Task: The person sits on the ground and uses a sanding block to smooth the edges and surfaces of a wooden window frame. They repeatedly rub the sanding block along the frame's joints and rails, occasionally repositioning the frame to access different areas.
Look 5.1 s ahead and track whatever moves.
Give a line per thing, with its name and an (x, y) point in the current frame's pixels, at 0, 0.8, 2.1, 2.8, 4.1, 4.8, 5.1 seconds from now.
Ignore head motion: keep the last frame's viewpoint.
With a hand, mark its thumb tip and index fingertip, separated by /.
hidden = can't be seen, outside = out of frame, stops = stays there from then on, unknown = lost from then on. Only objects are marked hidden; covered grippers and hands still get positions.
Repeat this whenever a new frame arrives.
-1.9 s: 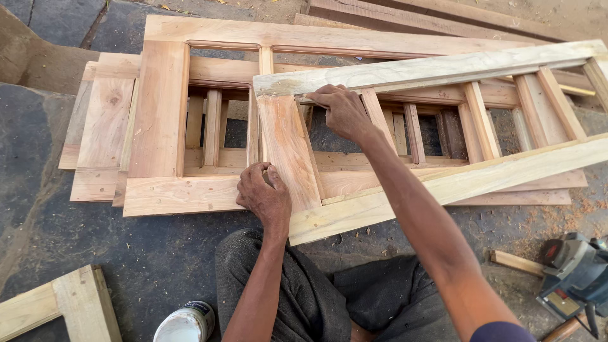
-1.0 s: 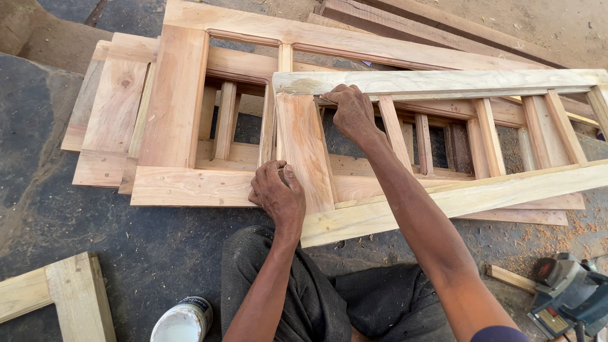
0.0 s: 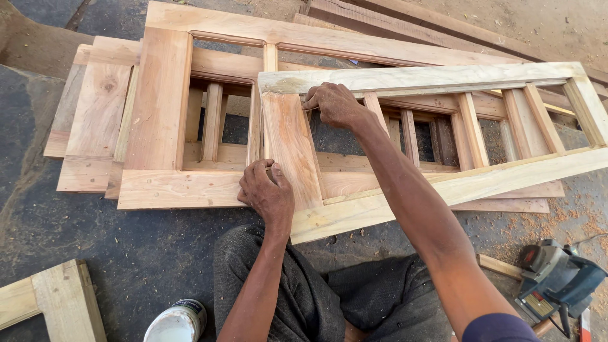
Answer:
small metal putty scraper blade: (310, 103) (375, 161) (379, 156) stops
left hand: (277, 169)/(271, 163) (280, 164)/(271, 158) (299, 125)/(293, 89) (302, 125)/(293, 94) (309, 125)/(299, 99) (308, 126)/(298, 102) (307, 122)/(295, 98)
right hand: (327, 106)/(303, 109) (380, 169)/(370, 152) (377, 163)/(374, 145) stops

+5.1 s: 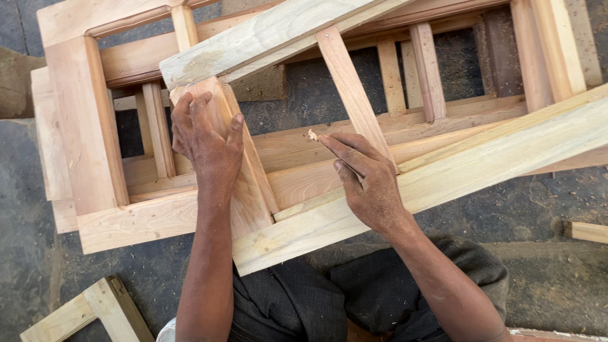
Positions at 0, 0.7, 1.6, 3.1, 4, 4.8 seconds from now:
small metal putty scraper blade: (336, 155) (337, 160) (336, 163) (347, 160) (329, 151) (293, 154)
left hand: (241, 120)/(207, 96) (232, 119)/(205, 99) (270, 117)/(234, 85) (254, 106)/(239, 115) (230, 116)/(219, 106) (249, 135)/(242, 125)
right hand: (336, 164)/(322, 140) (335, 165)/(321, 141) (337, 171)/(323, 148) (340, 164)/(331, 145) (325, 161)/(336, 139) (302, 172)/(298, 154)

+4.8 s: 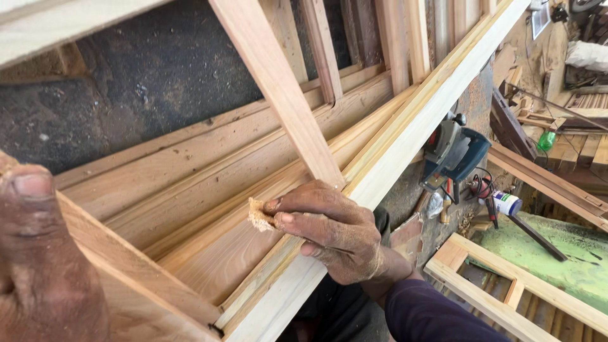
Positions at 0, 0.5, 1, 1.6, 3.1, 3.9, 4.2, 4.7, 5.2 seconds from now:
small metal putty scraper blade: (273, 219) (287, 224) (313, 248) (466, 279) (399, 270) (402, 270) (400, 267) (402, 265) (395, 259)
left hand: (123, 180)/(90, 156) (101, 174)/(79, 163) (53, 166)/(30, 164) (55, 141)/outside (215, 309)/(169, 271) (240, 316)/(169, 275) (243, 315)/(177, 275) (244, 315)/(174, 279) (233, 308)/(162, 271)
right hand: (303, 252)/(283, 219) (314, 261)/(297, 225) (319, 273)/(314, 243) (467, 285)/(476, 250) (402, 275)/(407, 257) (403, 274)/(409, 257) (401, 270)/(408, 254) (400, 270)/(410, 254) (393, 263)/(401, 248)

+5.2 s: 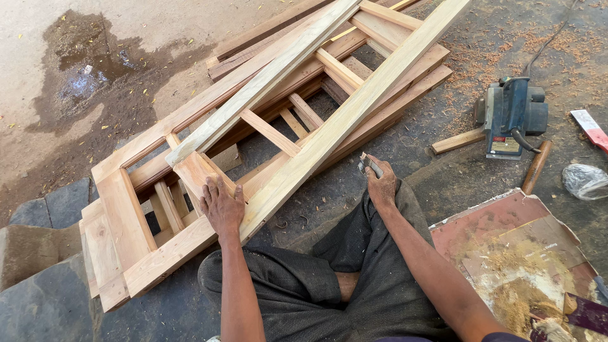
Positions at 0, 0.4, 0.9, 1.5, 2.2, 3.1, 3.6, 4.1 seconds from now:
left hand: (240, 184)/(219, 175) (240, 193)/(220, 180) (235, 195)/(216, 181) stops
right hand: (368, 169)/(369, 157) (373, 168)/(374, 156) (367, 168)/(367, 156) (362, 171)/(361, 160) (361, 174)/(359, 163) stops

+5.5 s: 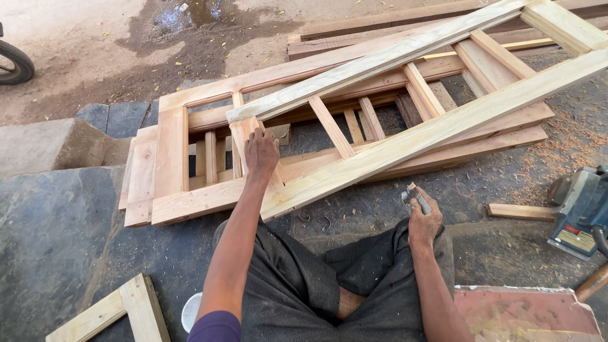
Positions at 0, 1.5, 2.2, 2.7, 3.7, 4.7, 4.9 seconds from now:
small metal putty scraper blade: (416, 199) (409, 198) (400, 203) (404, 200) (409, 195) (417, 224) (411, 234)
left hand: (277, 142)/(270, 137) (335, 178)/(320, 168) (328, 178)/(318, 169) (327, 179)/(317, 175) (259, 163)/(246, 154) (258, 163)/(250, 158) (257, 162)/(246, 155)
right hand: (413, 200)/(416, 188) (408, 200)/(409, 189) (399, 205)/(399, 193) (403, 201)/(404, 190) (412, 197)/(415, 184) (426, 233)/(420, 224) (422, 242)/(419, 228)

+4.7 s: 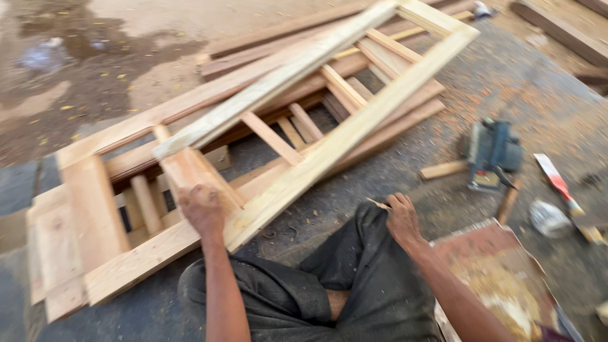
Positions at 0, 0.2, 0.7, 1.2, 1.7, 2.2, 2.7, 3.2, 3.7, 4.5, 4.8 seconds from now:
small metal putty scraper blade: (382, 204) (379, 215) (394, 209) (383, 210) (381, 210) (378, 206) (383, 200) (381, 205) (377, 178) (297, 180) (310, 205)
right hand: (392, 210)/(385, 204) (390, 219)/(384, 208) (396, 214)/(395, 209) (388, 214)/(386, 210) (386, 217)/(384, 204) (389, 209)/(384, 202) (394, 207)/(387, 193) (390, 210)/(385, 200) (363, 194)/(371, 182) (309, 192)/(298, 174) (321, 210)/(310, 192)

